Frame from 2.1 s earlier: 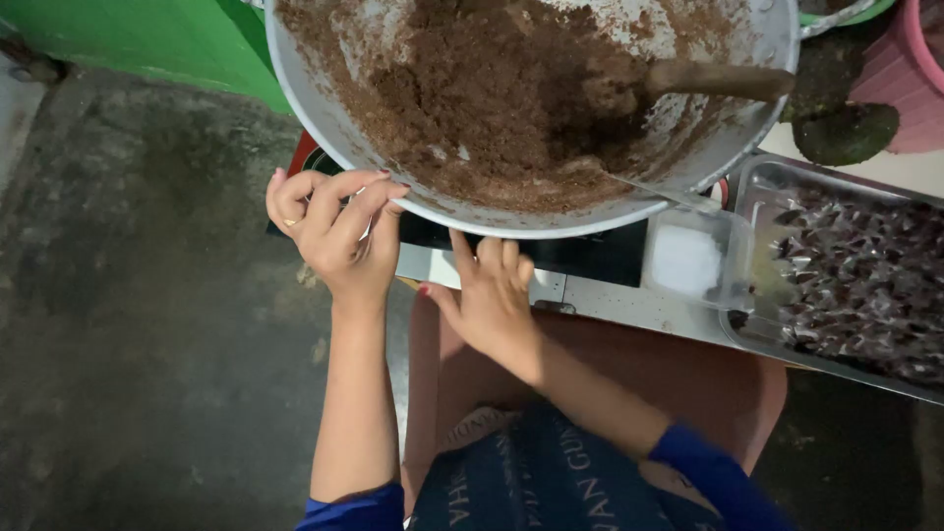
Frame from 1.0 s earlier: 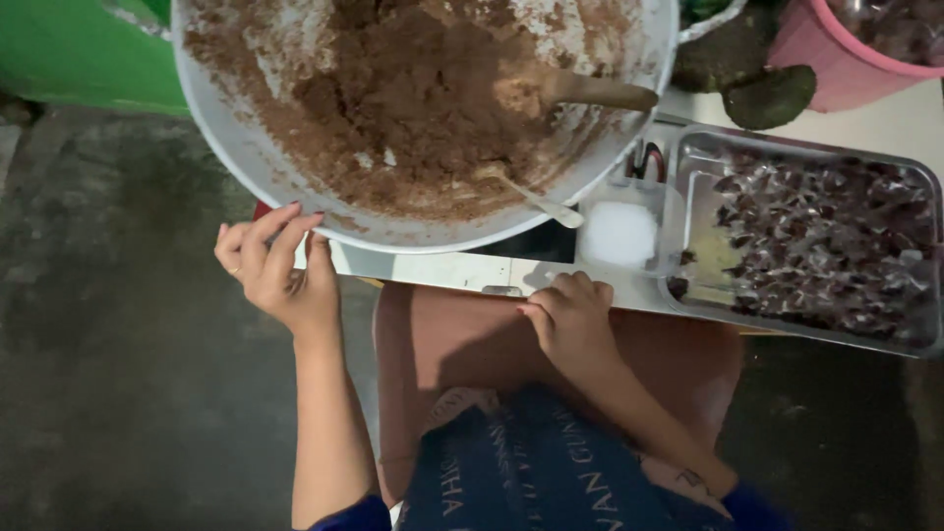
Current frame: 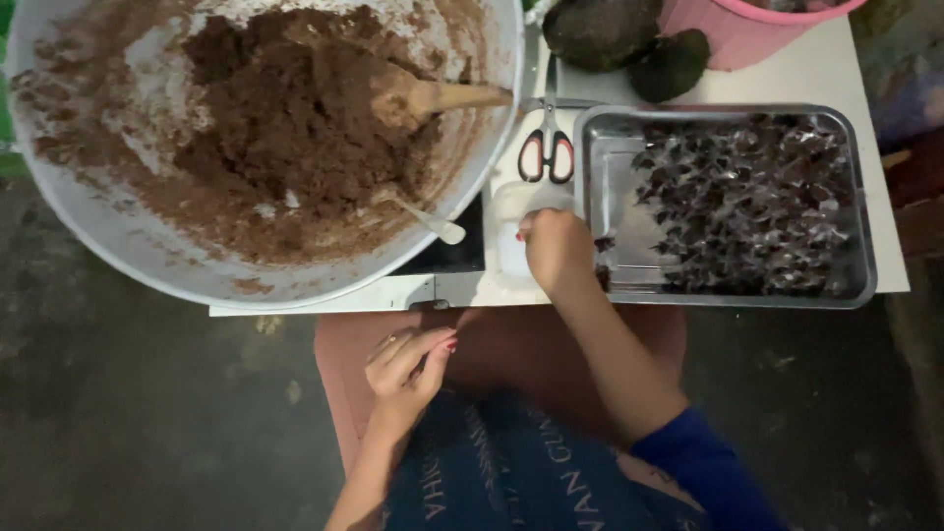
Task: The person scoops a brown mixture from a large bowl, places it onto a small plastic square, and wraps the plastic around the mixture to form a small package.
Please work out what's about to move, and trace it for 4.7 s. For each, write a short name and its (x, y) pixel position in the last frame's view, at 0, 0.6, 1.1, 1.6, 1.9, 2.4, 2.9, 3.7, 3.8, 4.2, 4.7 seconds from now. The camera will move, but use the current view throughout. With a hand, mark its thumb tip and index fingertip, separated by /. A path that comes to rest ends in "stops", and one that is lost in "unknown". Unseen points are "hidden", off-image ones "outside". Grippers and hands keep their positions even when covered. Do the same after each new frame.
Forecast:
clear plastic square wrapper: hidden (514, 240) (495, 264) (472, 283) (460, 272) (465, 271) (495, 308) (505, 280) (511, 295) (512, 295) (499, 274)
left hand: (450, 337)/(446, 332) (498, 304)/(508, 296) (498, 274)/(486, 265) (454, 268)/(462, 272) (439, 259)/(461, 259) (446, 271)/(451, 258) (478, 290)/(480, 281) (506, 299)/(504, 245) (505, 299)/(520, 240) (504, 298)/(517, 256) (492, 284)/(478, 237)
right hand: (530, 234)/(521, 233) (522, 224)/(520, 222) (500, 244)/(507, 230) (489, 272)/(500, 283) (525, 249)/(525, 254) (521, 251)/(534, 214) (514, 236)/(522, 228) (512, 251)/(502, 209) (515, 254)/(508, 196) (534, 252)/(543, 206) (495, 271)/(496, 230)

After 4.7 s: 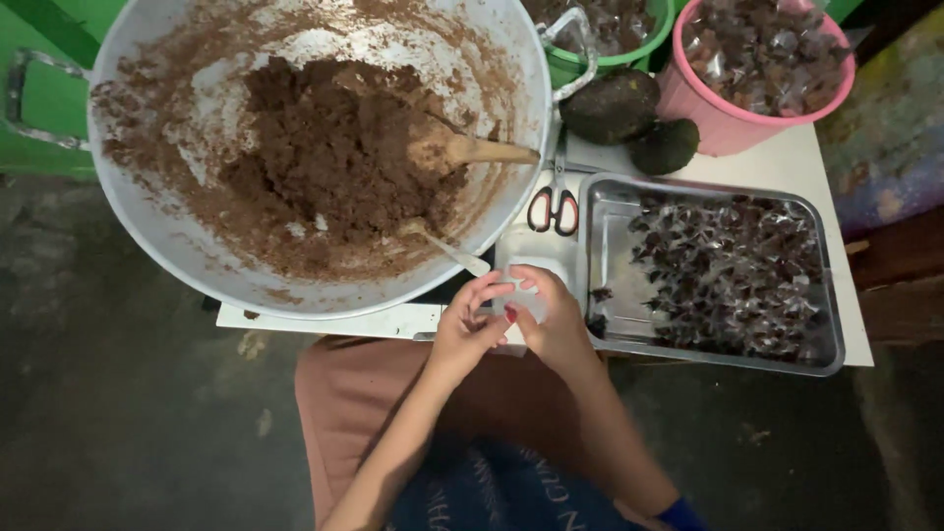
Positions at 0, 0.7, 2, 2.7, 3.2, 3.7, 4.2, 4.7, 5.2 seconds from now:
small metal spoon: (444, 246) (444, 246) (444, 246) (445, 248) (390, 281) (389, 250) (368, 227) (341, 213) (394, 230)
clear plastic square wrapper: (513, 310) (511, 351) (508, 345) (438, 363) (386, 377) (350, 372) (337, 354) (337, 344) (326, 329)
left hand: (505, 318)/(496, 273) (515, 355)/(516, 301) (503, 342)/(503, 313) (449, 383)/(428, 330) (382, 380)/(383, 378) (343, 372)/(349, 362) (311, 352)/(324, 335) (311, 350)/(316, 325) (291, 337)/(303, 307)
right hand: (511, 306)/(516, 268) (532, 279)/(527, 254) (520, 350)/(531, 309) (484, 279)/(476, 244) (403, 315)/(388, 289) (385, 289)/(374, 273) (386, 251)/(367, 236) (351, 241)/(339, 224) (422, 195)/(410, 213)

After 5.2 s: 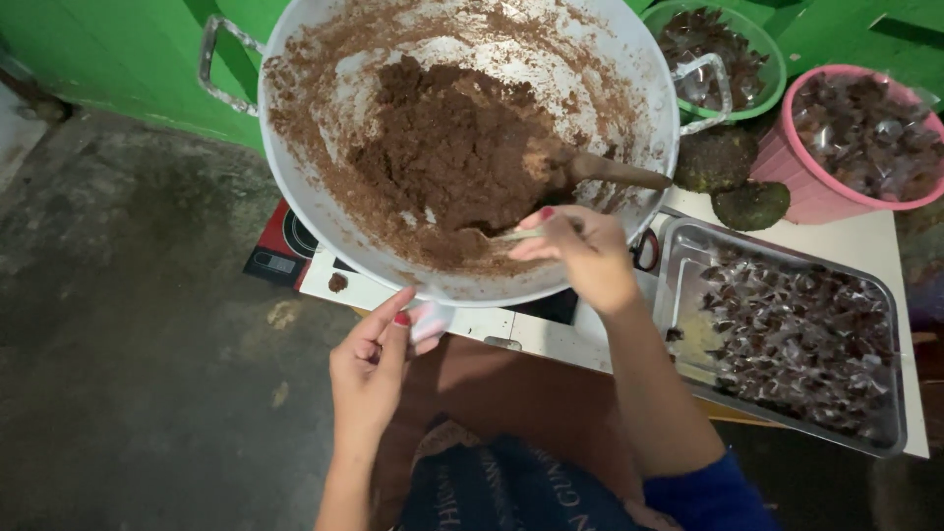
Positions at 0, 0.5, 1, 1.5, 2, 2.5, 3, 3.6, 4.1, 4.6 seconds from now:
small metal spoon: (504, 237) (563, 238) (600, 252) (516, 297) (519, 307) (547, 264) (553, 269) (537, 285) stops
clear plastic square wrapper: (428, 319) (442, 305) (459, 280) (459, 264) (452, 270) (455, 263) (461, 279) (491, 347) (515, 368) (520, 377)
left hand: (398, 320)/(408, 293) (417, 299)/(423, 268) (437, 278)/(443, 248) (429, 276)/(445, 251) (421, 277)/(438, 251) (420, 272)/(432, 243) (438, 297)/(444, 258) (467, 363)/(482, 321) (494, 376)/(512, 342) (514, 405)/(518, 325)
right hand: (551, 211)/(529, 224) (627, 230)/(600, 233) (676, 264)/(648, 262) (577, 362)/(565, 350) (568, 373)/(559, 357) (599, 310)/(582, 298) (585, 304)/(564, 289) (544, 341)/(545, 314) (543, 375)/(544, 374) (536, 376)/(540, 366)

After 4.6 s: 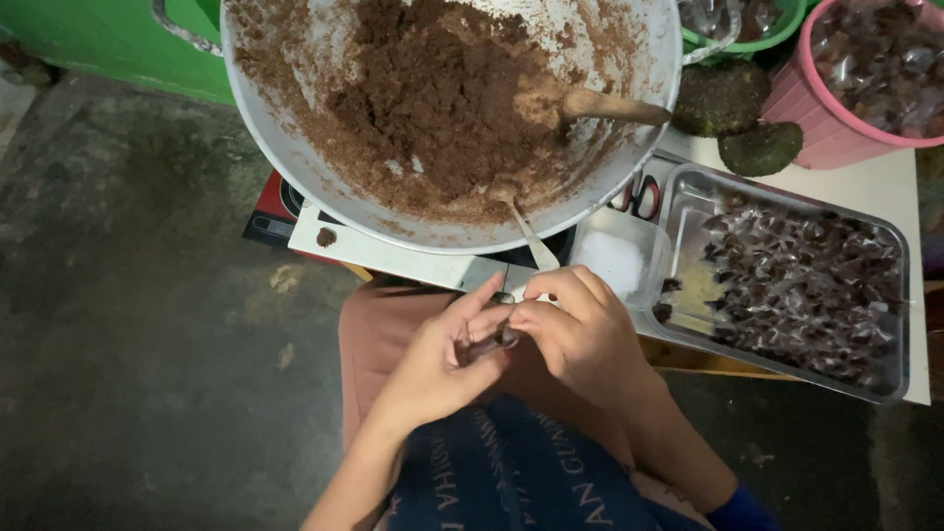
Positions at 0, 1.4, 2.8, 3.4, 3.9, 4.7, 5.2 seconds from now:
clear plastic square wrapper: (504, 324) (514, 350) (504, 321) (466, 317) (460, 327) (467, 331) (467, 329)
left hand: (499, 352)/(503, 272) (520, 367)/(505, 265) (468, 457)/(479, 433) (453, 329)/(449, 312) (448, 327)/(453, 315) (461, 343)/(458, 329) (455, 334)/(446, 316)
right hand: (520, 322)/(523, 312) (525, 349)/(518, 339) (520, 305)/(516, 302) (476, 303)/(474, 300) (470, 315)/(468, 309) (468, 323)/(471, 317) (481, 313)/(481, 309)

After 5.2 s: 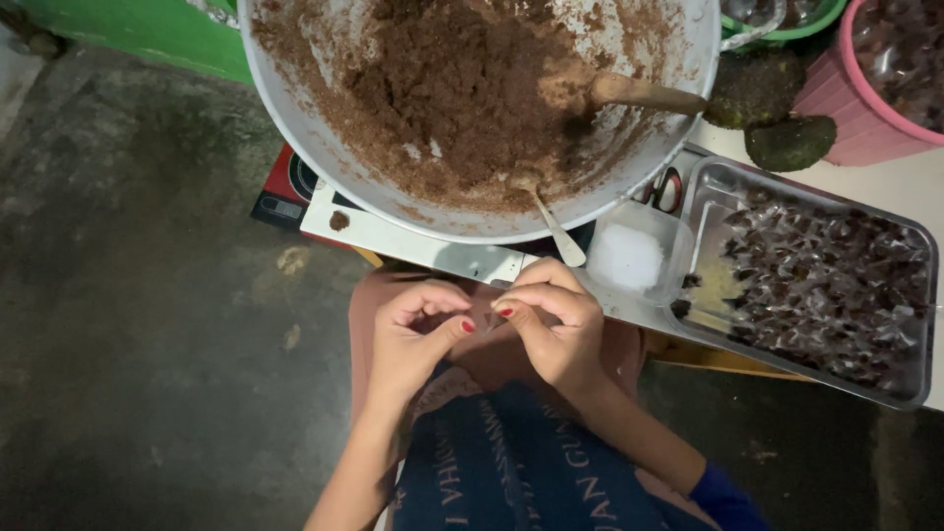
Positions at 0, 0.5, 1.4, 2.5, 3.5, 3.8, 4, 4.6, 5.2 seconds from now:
clear plastic square wrapper: (485, 319) (495, 314) (497, 300) stops
left hand: (471, 323)/(463, 305) (474, 257)/(472, 232) (476, 306)/(474, 287) (489, 309)/(488, 297) (481, 308)/(472, 304) (500, 315)/(483, 304) (502, 313)/(488, 298) (505, 316)/(491, 310) (503, 311)/(472, 308)
right hand: (501, 303)/(501, 299) (517, 298)/(515, 295) (521, 287)/(518, 283) (509, 291)/(504, 289) (516, 285)/(514, 285) (512, 290)/(512, 289) (509, 290)/(508, 287) stops

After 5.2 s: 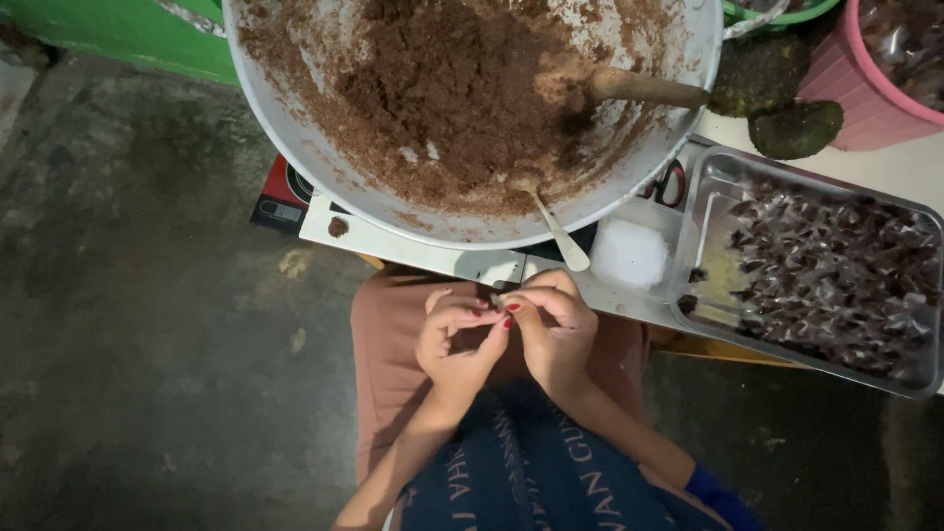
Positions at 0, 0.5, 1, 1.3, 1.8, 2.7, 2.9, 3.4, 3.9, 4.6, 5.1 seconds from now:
clear plastic square wrapper: (500, 307) (501, 311) (503, 309) (496, 297) (502, 304) (512, 312) (515, 311) (511, 312) (513, 312) (513, 306) (522, 308)
left hand: (507, 316)/(475, 315) (508, 325)/(471, 322) (506, 328)/(454, 312) (481, 303)/(442, 275) (480, 303)/(459, 274) (486, 303)/(470, 279) (486, 305)/(468, 280) (486, 313)/(454, 294) (491, 318)/(460, 302) (489, 309)/(463, 298) (497, 314)/(472, 302)
right hand: (507, 298)/(511, 294) (511, 299)/(508, 299) (513, 297)/(515, 295) (505, 303)/(500, 283) (512, 323)/(508, 294) (529, 323)/(530, 313) (535, 318)/(537, 317) (527, 315)/(529, 309) (525, 317)/(528, 311) (536, 331)/(533, 299) (525, 323)/(523, 303)

